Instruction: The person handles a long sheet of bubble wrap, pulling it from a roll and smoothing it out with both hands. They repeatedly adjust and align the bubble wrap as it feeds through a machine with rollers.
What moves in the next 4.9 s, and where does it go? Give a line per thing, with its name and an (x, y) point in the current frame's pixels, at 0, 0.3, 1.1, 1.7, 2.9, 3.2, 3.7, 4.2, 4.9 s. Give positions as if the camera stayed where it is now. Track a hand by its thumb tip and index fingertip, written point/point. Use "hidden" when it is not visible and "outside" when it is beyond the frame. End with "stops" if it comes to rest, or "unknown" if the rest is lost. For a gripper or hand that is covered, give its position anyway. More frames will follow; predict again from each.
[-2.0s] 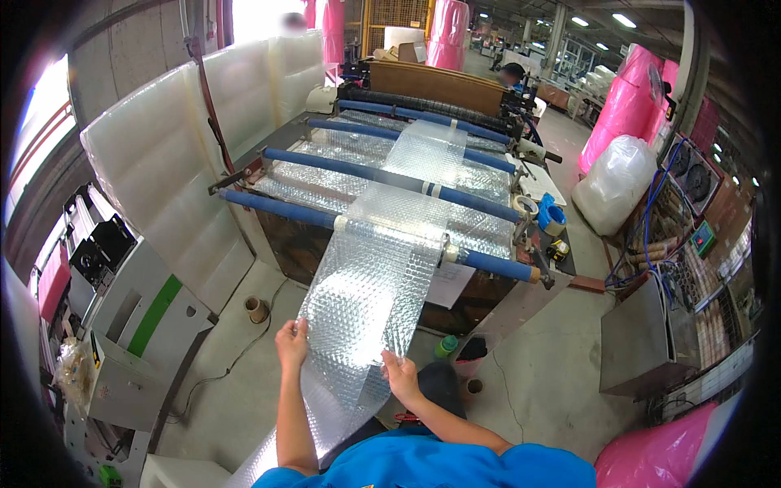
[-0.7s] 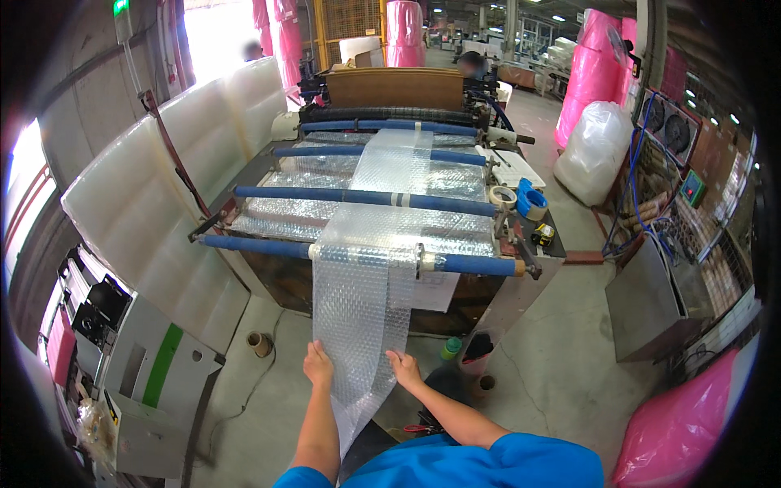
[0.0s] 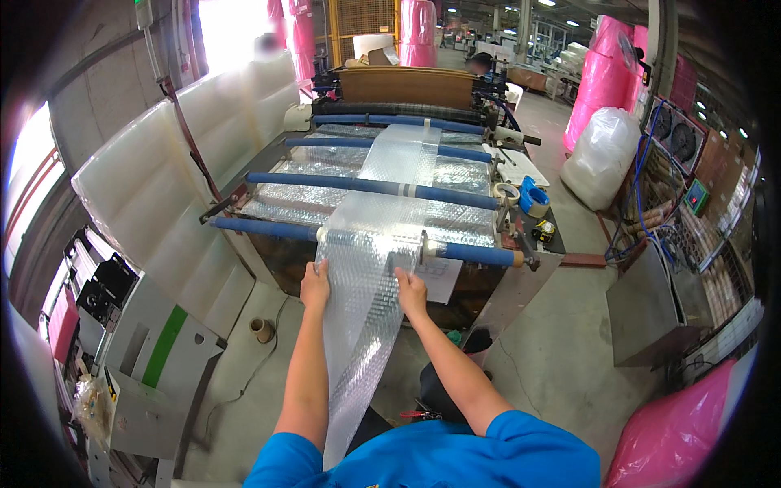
long clear bubble wrap sheet: (365, 283) (363, 296) (365, 296) (365, 295) (364, 285) (363, 293) (347, 305) (366, 298) (365, 298)
left hand: (324, 262)/(319, 271) (337, 323)/(319, 323) (320, 319)/(318, 329) (319, 321)/(318, 330) (328, 260)/(322, 266) (337, 310)/(320, 306) (284, 317)/(284, 328) (318, 323)/(317, 331) (320, 323)/(319, 331)
right hand: (398, 271)/(401, 286) (386, 327)/(390, 339) (391, 334)/(390, 338) (390, 334)/(389, 342) (401, 273)/(399, 285) (387, 314)/(392, 319) (378, 340)/(376, 352) (390, 332)/(395, 343) (392, 333)/(395, 341)

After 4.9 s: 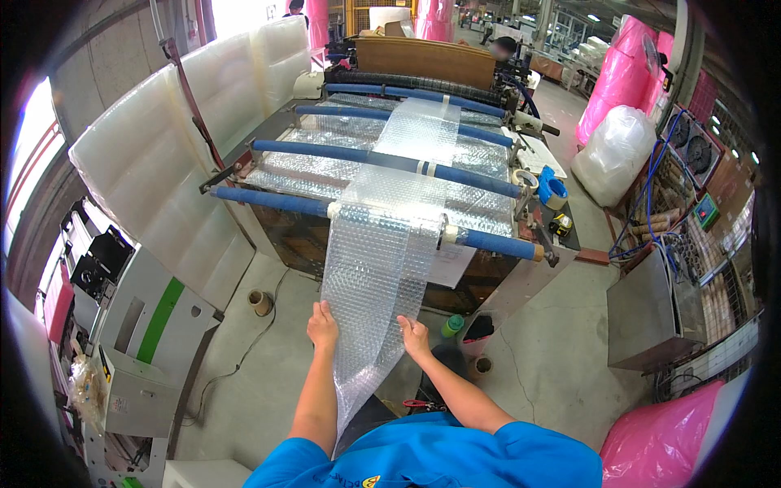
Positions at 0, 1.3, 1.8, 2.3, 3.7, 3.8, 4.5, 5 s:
long clear bubble wrap sheet: (373, 278) (364, 258) (365, 279) (373, 277) (371, 275) (370, 271) (363, 293) (374, 275)
left hand: (325, 303)/(323, 310) (325, 260)/(310, 263) (322, 324)/(298, 319) (324, 318)/(315, 319) (334, 273)/(329, 278) (337, 257)/(330, 261) (311, 327)/(297, 323) (342, 318)/(331, 315)
right hand: (400, 318)/(401, 325) (388, 291)/(388, 297) (383, 329)/(385, 338) (397, 325)/(398, 335) (409, 285)/(409, 300) (411, 268)/(412, 283) (389, 354)/(386, 366) (400, 323)/(402, 334)

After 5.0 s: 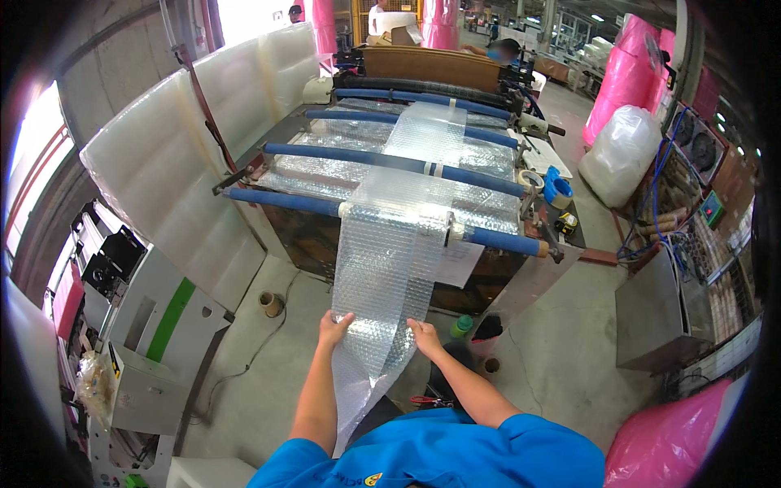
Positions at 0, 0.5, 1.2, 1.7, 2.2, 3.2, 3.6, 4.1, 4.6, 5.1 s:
left hand: (352, 316)/(340, 313) (349, 319)/(336, 320) (351, 320)/(337, 319) (358, 265)/(343, 263) (360, 288)/(337, 282) (343, 312)/(329, 310) (345, 307)/(332, 307) (349, 307)/(335, 305) (353, 260)/(341, 261) (347, 317)/(331, 314)
right hand: (408, 321)/(410, 333) (407, 326)/(408, 337) (406, 328)/(410, 341) (419, 275)/(421, 288) (413, 278)/(415, 292) (400, 331)/(398, 340) (399, 326)/(396, 331) (400, 325)/(400, 334) (412, 280)/(412, 295) (398, 338)/(399, 349)

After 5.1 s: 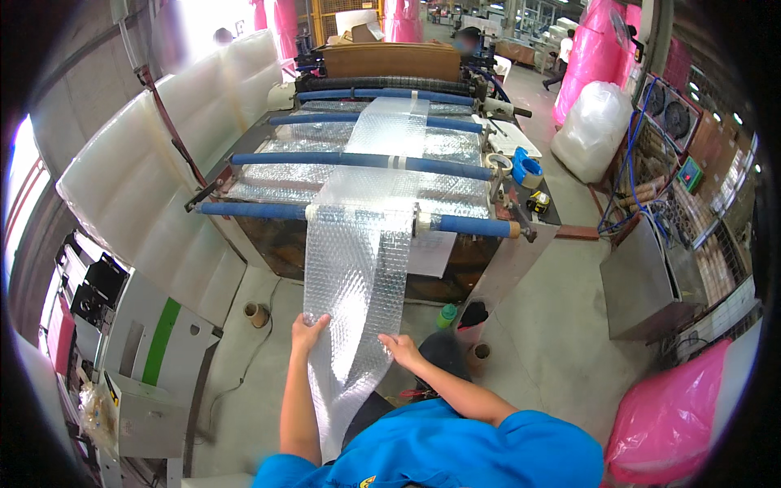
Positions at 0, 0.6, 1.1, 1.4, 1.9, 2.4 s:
long clear bubble wrap sheet: (355, 278) (349, 275) (357, 244) (348, 243) (340, 250) (358, 229)
left hand: (327, 318)/(312, 317) (314, 321)/(307, 320) (321, 333)/(313, 333) (320, 336)/(313, 340) (317, 339)/(314, 338) (321, 300)/(312, 299)
right hand: (380, 334)/(384, 344) (432, 338)/(432, 351) (442, 330)/(448, 332) (434, 332)/(439, 332) (435, 327)/(441, 329) (441, 310)/(444, 312)

